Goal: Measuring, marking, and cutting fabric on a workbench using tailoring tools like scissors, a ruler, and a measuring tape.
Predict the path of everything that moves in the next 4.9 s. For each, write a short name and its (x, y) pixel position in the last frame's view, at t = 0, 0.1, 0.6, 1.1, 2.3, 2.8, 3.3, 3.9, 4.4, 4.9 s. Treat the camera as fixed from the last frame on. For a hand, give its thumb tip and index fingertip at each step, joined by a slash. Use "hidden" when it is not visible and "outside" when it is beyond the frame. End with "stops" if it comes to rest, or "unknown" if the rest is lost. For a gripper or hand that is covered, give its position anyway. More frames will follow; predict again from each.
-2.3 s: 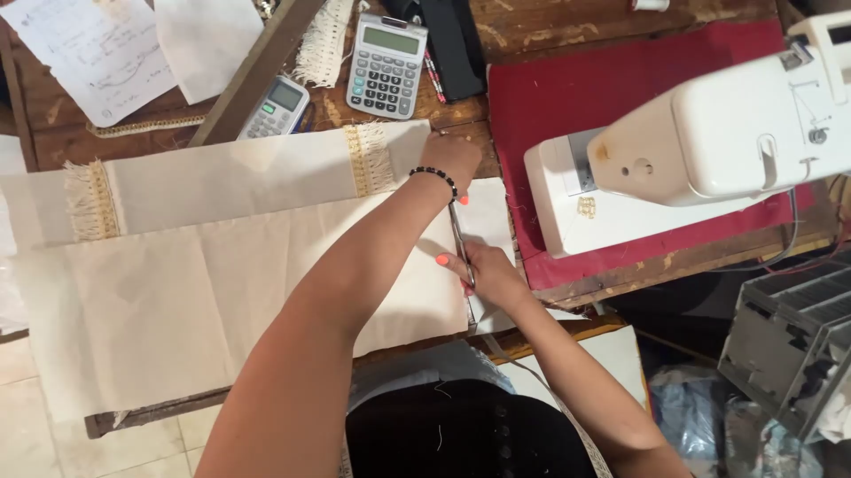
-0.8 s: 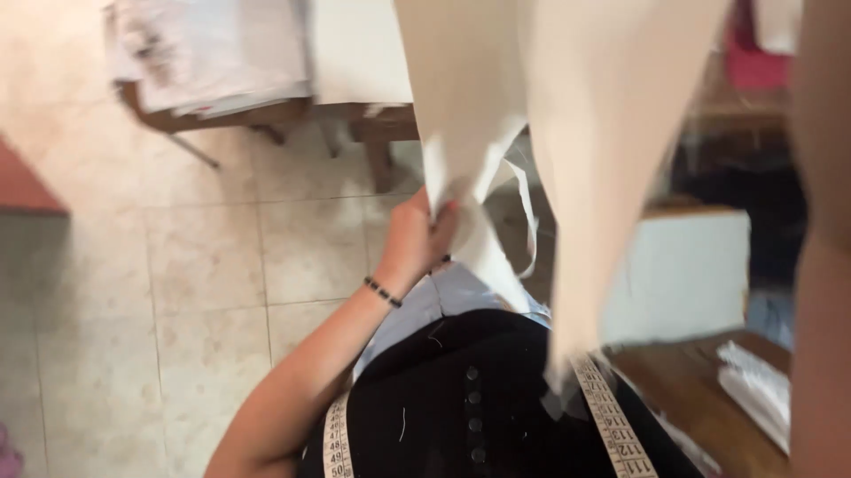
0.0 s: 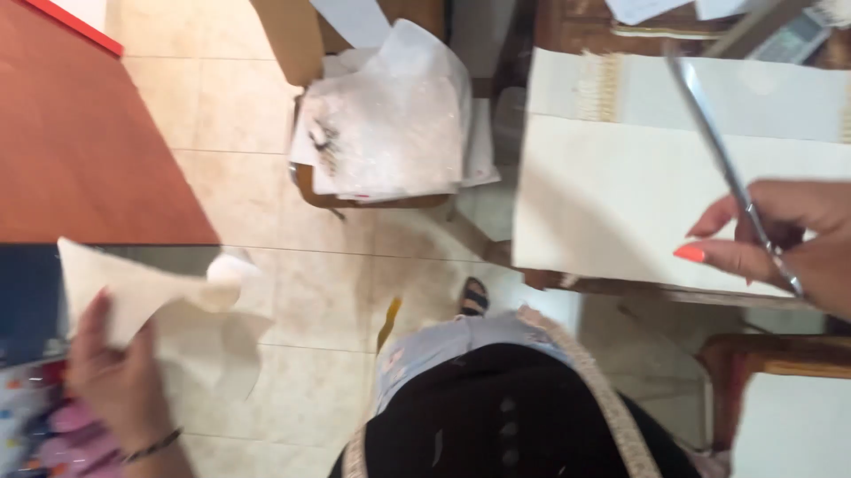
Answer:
metal scissors: (738, 193) (701, 201) (577, 252) (637, 311) outside outside stops
cream rectangular fabric panel: (705, 206) (705, 206) (705, 206) (705, 206) (836, 187) outside (830, 192) (846, 194) outside outside
cream fabric offcut: (173, 303) (169, 266) (350, 71) (378, 101) (363, 118) stops
left hand: (149, 318)/(101, 296) (170, 272)/(120, 244) (376, 111)/(377, 55) (416, 118)/(426, 96) (553, 217)/(526, 230) (556, 226)/(530, 243) (562, 252)/(552, 256) (567, 255)/(558, 276) (618, 281)/(622, 258) (617, 273)/(621, 269)
right hand: (684, 252)/(693, 239) (660, 262)/(665, 252) (541, 306)/(555, 300) (594, 359)/(599, 339) outside outside outside outside (785, 313)/(782, 280) (755, 309)/(759, 280)

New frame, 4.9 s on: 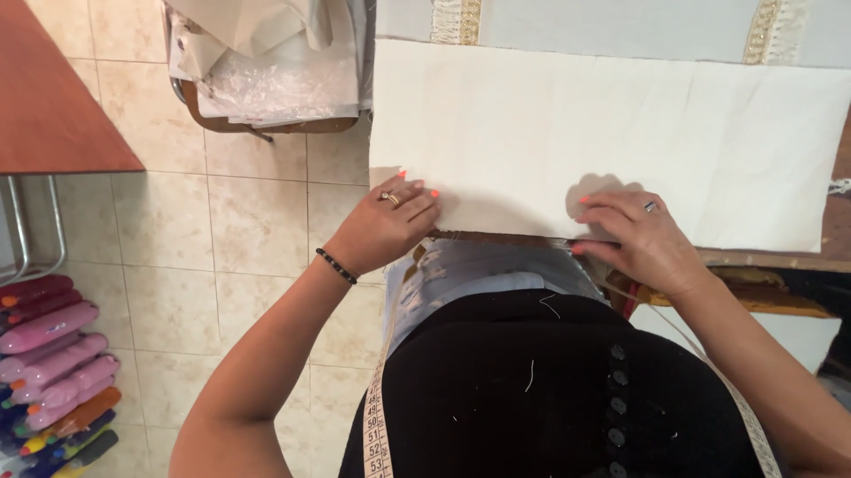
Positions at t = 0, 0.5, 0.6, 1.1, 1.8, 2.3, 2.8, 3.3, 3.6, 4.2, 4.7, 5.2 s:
cream rectangular fabric panel: (605, 143) (603, 141) (606, 140) (593, 141) (575, 143) (587, 139) (592, 131) (612, 145) (627, 149) (596, 149) (575, 149) (599, 152)
white fabric with gold fringe trim: (612, 27) (612, 27) (612, 27) (612, 27) (612, 27) (612, 27) (612, 27) (612, 27) (612, 27) (612, 27) (601, 4) (617, 10)
left hand: (431, 213)/(433, 209) (411, 202)/(423, 208) (412, 203)/(414, 210) (360, 173)/(359, 148) (404, 160)/(408, 131) (405, 165)/(402, 115) (402, 160)/(396, 102) (399, 168)/(395, 134) (392, 157)/(371, 148) (378, 162)/(363, 149) (384, 154)/(372, 144) (390, 158)/(373, 155)
right hand: (578, 252)/(584, 222) (590, 226)/(591, 219) (592, 225)/(594, 219) (764, 173)/(802, 154) (819, 175)/(827, 166) (845, 180)/(849, 173) outside (820, 165)/(845, 171) (790, 181)/(807, 185) (782, 180)/(812, 179) (792, 186)/(818, 178) (793, 186)/(812, 207)

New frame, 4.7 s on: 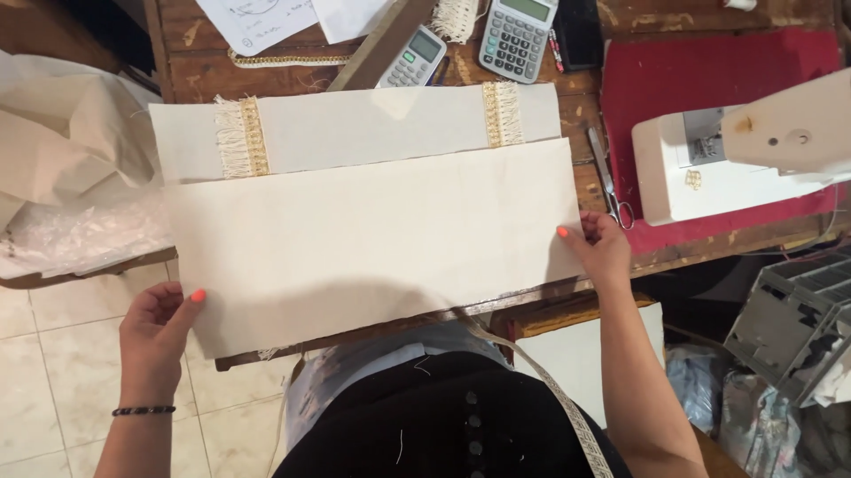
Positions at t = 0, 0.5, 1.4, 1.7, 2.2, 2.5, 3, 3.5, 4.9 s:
cream rectangular fabric panel: (383, 246) (415, 236) (437, 233) (428, 230) (405, 237) (396, 236) (402, 239) stops
white fabric with gold fringe trim: (366, 129) (385, 127) (405, 121) (403, 119) (386, 126) (379, 128) (384, 128) stops
left hand: (198, 296)/(185, 287) (211, 294)/(194, 295) (214, 280)/(210, 288) (216, 229)/(208, 235) (207, 225)/(197, 233) (218, 228)/(190, 226) (212, 229)/(202, 240) (223, 237)/(215, 240) (240, 283)/(235, 275)
right hand: (561, 229)/(577, 219) (570, 224)/(592, 235) (585, 212)/(598, 220) (579, 219)/(592, 230) (576, 216)/(584, 216) (581, 216)/(586, 220) (578, 216)/(587, 219) (579, 226)/(585, 224) (496, 157)/(496, 145)

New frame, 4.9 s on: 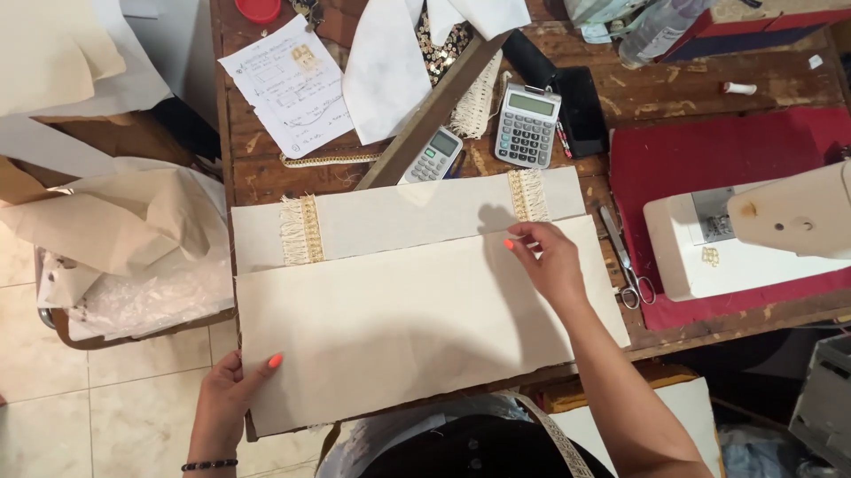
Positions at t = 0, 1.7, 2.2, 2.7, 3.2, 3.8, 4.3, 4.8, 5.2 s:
cream rectangular fabric panel: (428, 323) (349, 333) stops
long wooden ruler: (436, 106) hidden (185, 357) (197, 371) (184, 368) (217, 361) (203, 381) (206, 370) (213, 365)
left hand: (276, 359)/(273, 350) (223, 341)/(210, 331) (213, 280)/(207, 259) (232, 240)/(224, 239) (218, 244)/(211, 242) (217, 268)/(198, 235) (216, 351)/(233, 358) (221, 336)/(237, 342) (228, 317)/(245, 329)

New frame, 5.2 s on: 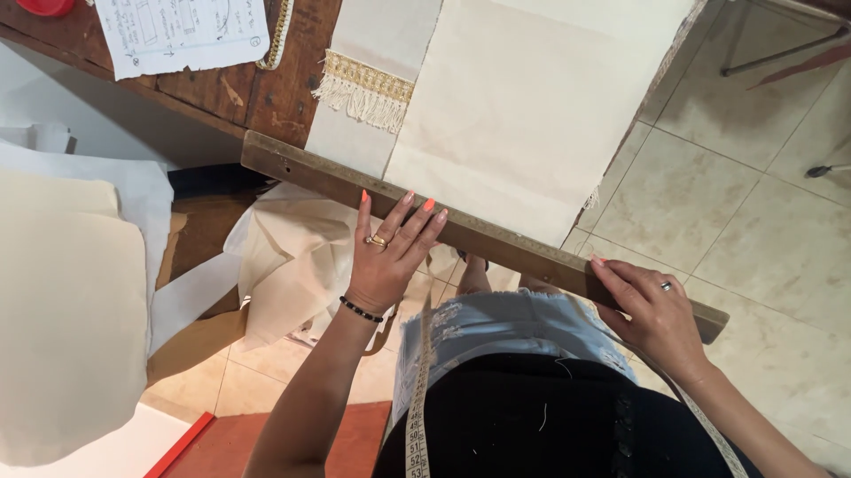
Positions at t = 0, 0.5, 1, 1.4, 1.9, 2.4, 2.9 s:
long wooden ruler: (479, 236) (476, 236) (483, 239) (482, 238) (481, 234) (467, 236) (429, 223)
left hand: (424, 225)/(446, 213) (438, 231)/(444, 212) (439, 231)/(441, 210) (441, 233)/(441, 210) (439, 234)/(442, 210) (437, 235)/(438, 212) (415, 232)/(431, 210)
right hand: (600, 298)/(596, 262) (596, 301)/(592, 262) (596, 305)/(592, 264) (598, 303)/(593, 263) (597, 305)/(593, 266) (595, 294)/(598, 251) outside

